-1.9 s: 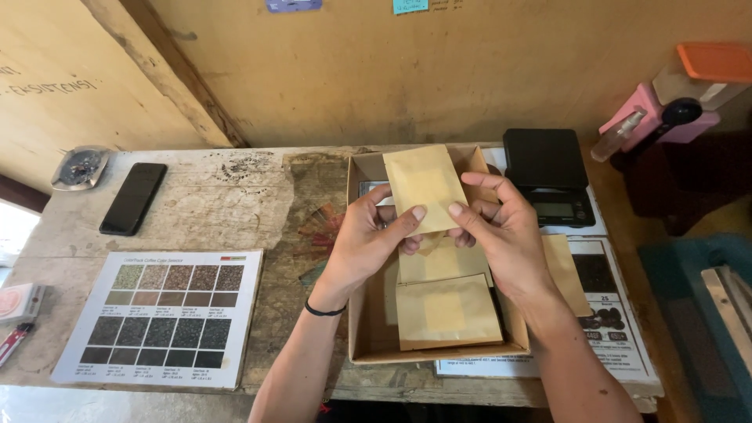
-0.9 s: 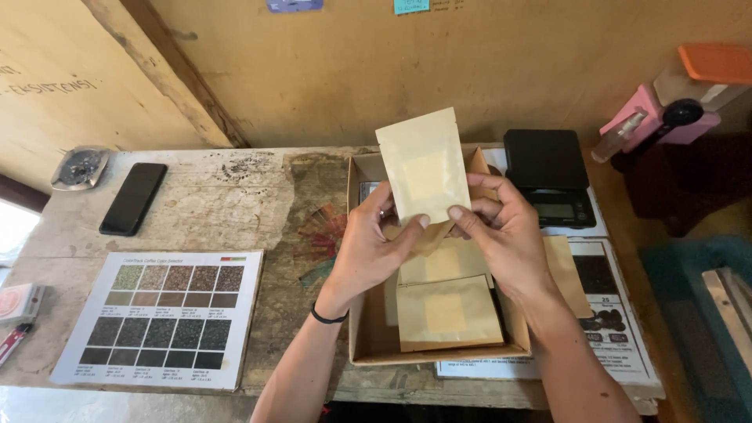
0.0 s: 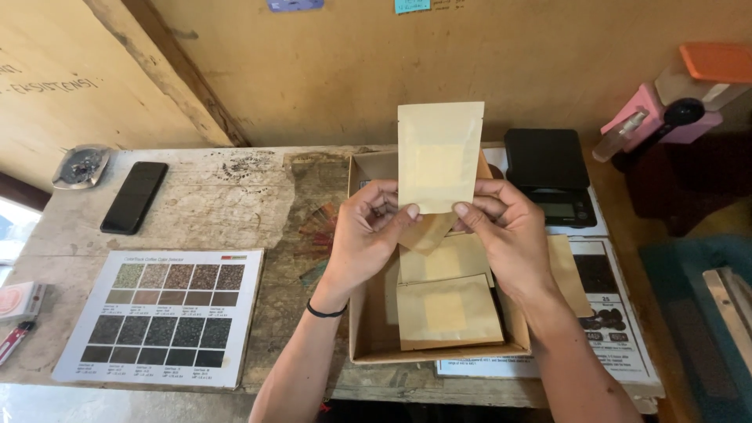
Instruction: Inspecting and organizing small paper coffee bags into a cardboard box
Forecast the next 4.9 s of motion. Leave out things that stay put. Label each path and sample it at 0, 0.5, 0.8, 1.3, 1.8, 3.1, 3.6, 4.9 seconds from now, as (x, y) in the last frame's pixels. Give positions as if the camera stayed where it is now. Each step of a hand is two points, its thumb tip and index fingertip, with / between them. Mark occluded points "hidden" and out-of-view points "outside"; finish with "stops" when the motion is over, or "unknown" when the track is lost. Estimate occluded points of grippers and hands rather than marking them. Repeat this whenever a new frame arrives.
kraft paper coffee bag: (438, 156) (426, 210) (427, 210) (452, 197) (465, 193) (456, 203) stops
left hand: (417, 208)/(414, 190) (409, 202)/(398, 178) (413, 197)/(402, 178) (386, 190)/(385, 178) (395, 259)/(400, 226) (418, 273)/(418, 274) (455, 283)/(455, 232) (499, 319)/(480, 244)
right hand: (451, 206)/(460, 185) (468, 209)/(462, 191) (450, 216)/(463, 215) (496, 190)/(496, 203) (508, 186)/(508, 193) (505, 188)/(507, 173) stops

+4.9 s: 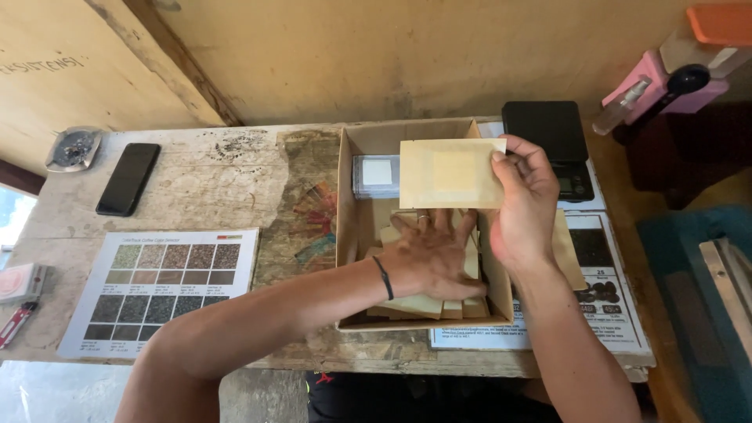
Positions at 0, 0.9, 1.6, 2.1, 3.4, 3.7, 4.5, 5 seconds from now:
kraft paper coffee bag: (452, 174) (450, 175) (428, 211) (426, 232) (403, 247) stops
white drip coffee filter sachet: (377, 173) (377, 173) (377, 173) (377, 173) (388, 171) (389, 172) (394, 156) (394, 175)
pile of kraft paper bags: (428, 270) (424, 269) (417, 272) (413, 275) (417, 281) stops
left hand: (490, 290)/(473, 217) (469, 285)/(469, 225) (421, 222)/(431, 198) (420, 137)/(416, 186) (375, 192)/(384, 171) (367, 185)/(377, 175) (370, 171)/(376, 159) (377, 193)/(373, 189)
right hand: (501, 155)/(506, 141) (495, 156)/(501, 141) (462, 177)/(458, 155) (453, 216)/(436, 193) (419, 231)/(411, 212) (426, 225)/(411, 209) (430, 215)/(420, 198) (429, 208)/(425, 191)

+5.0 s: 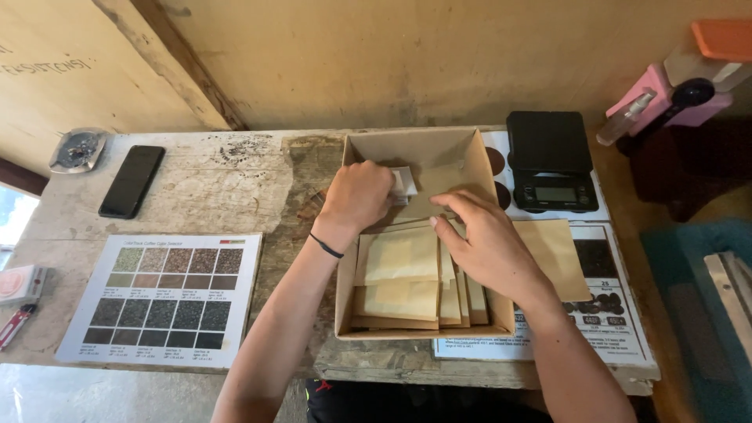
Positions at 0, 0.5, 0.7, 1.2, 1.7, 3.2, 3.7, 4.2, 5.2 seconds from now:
kraft paper coffee bag: (551, 260) (551, 260) (551, 260) (565, 254) (565, 252) (444, 184) (438, 194) (428, 194) (416, 168)
left hand: (382, 200)/(378, 196) (414, 183)/(390, 195) (426, 204)/(418, 210) (470, 260)/(454, 246) (460, 256)/(448, 249) (409, 171)/(411, 174) (408, 198)/(404, 212) (404, 195)/(398, 213) (434, 217)/(431, 196)
right hand: (436, 217)/(432, 200) (485, 182)/(488, 224) (532, 227)/(534, 208) (526, 263)/(558, 261) (521, 263)/(554, 266) (451, 187)/(457, 155) (466, 159)/(460, 151) (471, 162)/(465, 160) (432, 208)/(409, 164)

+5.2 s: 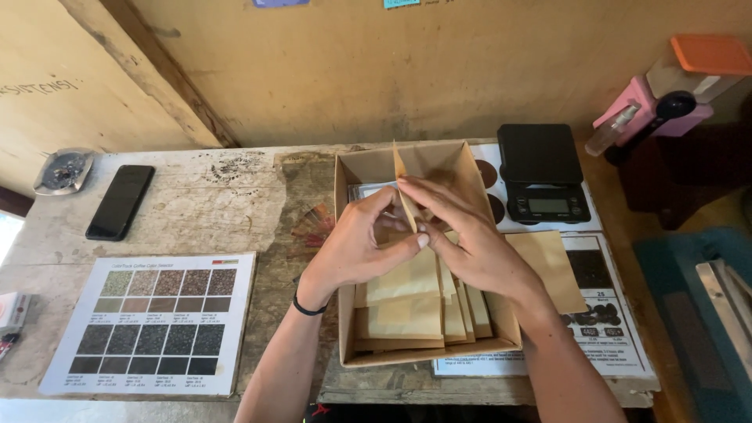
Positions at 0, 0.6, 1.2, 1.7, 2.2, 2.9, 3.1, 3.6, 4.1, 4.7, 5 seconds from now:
kraft paper coffee bag: (405, 194) (416, 207) (409, 203) (402, 202) (397, 192) (389, 195) (387, 190) (404, 190) (405, 187) (412, 191) (410, 190)
left hand: (426, 236)/(422, 215) (407, 226)/(403, 236) (427, 227)/(423, 219) (422, 223)/(418, 223) (418, 216)/(415, 222) (411, 216)/(402, 223) (409, 217)/(401, 222) (368, 184)/(343, 157) (356, 178)/(373, 192) (361, 178)/(366, 204) (362, 181)/(376, 189)
right hand: (423, 226)/(399, 183) (420, 220)/(407, 170) (430, 208)/(414, 202) (426, 211)/(412, 204) (423, 210)/(410, 203) (428, 213)/(417, 216) (418, 220)/(409, 211) (446, 193)/(448, 199) (448, 193)/(449, 197) (444, 193)/(448, 196) (451, 192)/(451, 200)

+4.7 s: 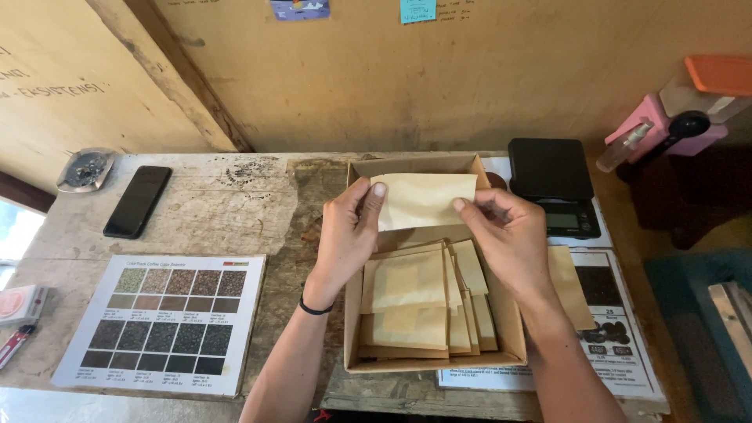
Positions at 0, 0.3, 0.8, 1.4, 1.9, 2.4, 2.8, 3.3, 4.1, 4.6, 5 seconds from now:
kraft paper coffee bag: (423, 201) (422, 200) (421, 201) (429, 191) (421, 189) (407, 195) (384, 217) (381, 212) (379, 207) (375, 205) (366, 202)
left hand: (373, 186)/(377, 212) (375, 189)/(388, 198) (365, 185)/(385, 186) (371, 186)/(389, 189) (360, 182)/(381, 186) (368, 182)/(353, 170) (372, 188)/(366, 172) (352, 179)/(378, 160) (391, 195)/(399, 170) (388, 193)/(394, 171) (381, 188)/(383, 172)
right hand: (455, 204)/(459, 207) (462, 203)/(461, 211) (463, 208)/(453, 195) (473, 206)/(460, 177) (477, 210)/(451, 181) (441, 266)/(430, 210) (402, 299)/(392, 249) (397, 299)/(389, 245) (396, 301)/(386, 230) (395, 284)/(394, 250) (403, 273)/(394, 236)

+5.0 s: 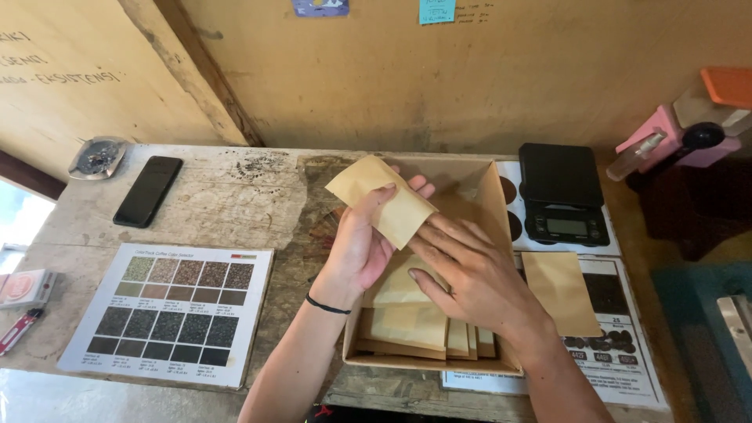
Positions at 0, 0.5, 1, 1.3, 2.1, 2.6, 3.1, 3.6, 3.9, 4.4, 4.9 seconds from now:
kraft paper coffee bag: (381, 201) (376, 195) (372, 198) (361, 192) (350, 191) (349, 192) (349, 187) (369, 185) (376, 189) (381, 191) (386, 192)
white drip coffee filter sachet: (407, 218) (407, 218) (407, 218) (407, 218) (396, 213) (413, 196) (435, 220) (430, 240) (433, 247) (431, 254) (431, 255)
left hand: (397, 187)/(398, 171) (400, 189)/(401, 170) (393, 189)/(398, 176) (375, 181)/(384, 169) (360, 174)/(370, 171) (359, 172)/(372, 171) (357, 170)/(372, 161) (381, 177)/(395, 158) (389, 182)/(402, 160) (396, 183)/(411, 159) (401, 187)/(416, 163)
right hand: (414, 273)/(407, 235) (404, 288)/(397, 237) (406, 287)/(398, 236) (434, 247)/(429, 237) (407, 229)/(400, 209) (423, 200)/(419, 200) (447, 216)/(441, 211) (436, 237)/(427, 234) (438, 231)/(426, 236) (438, 230)/(424, 244) (438, 231)/(427, 244)

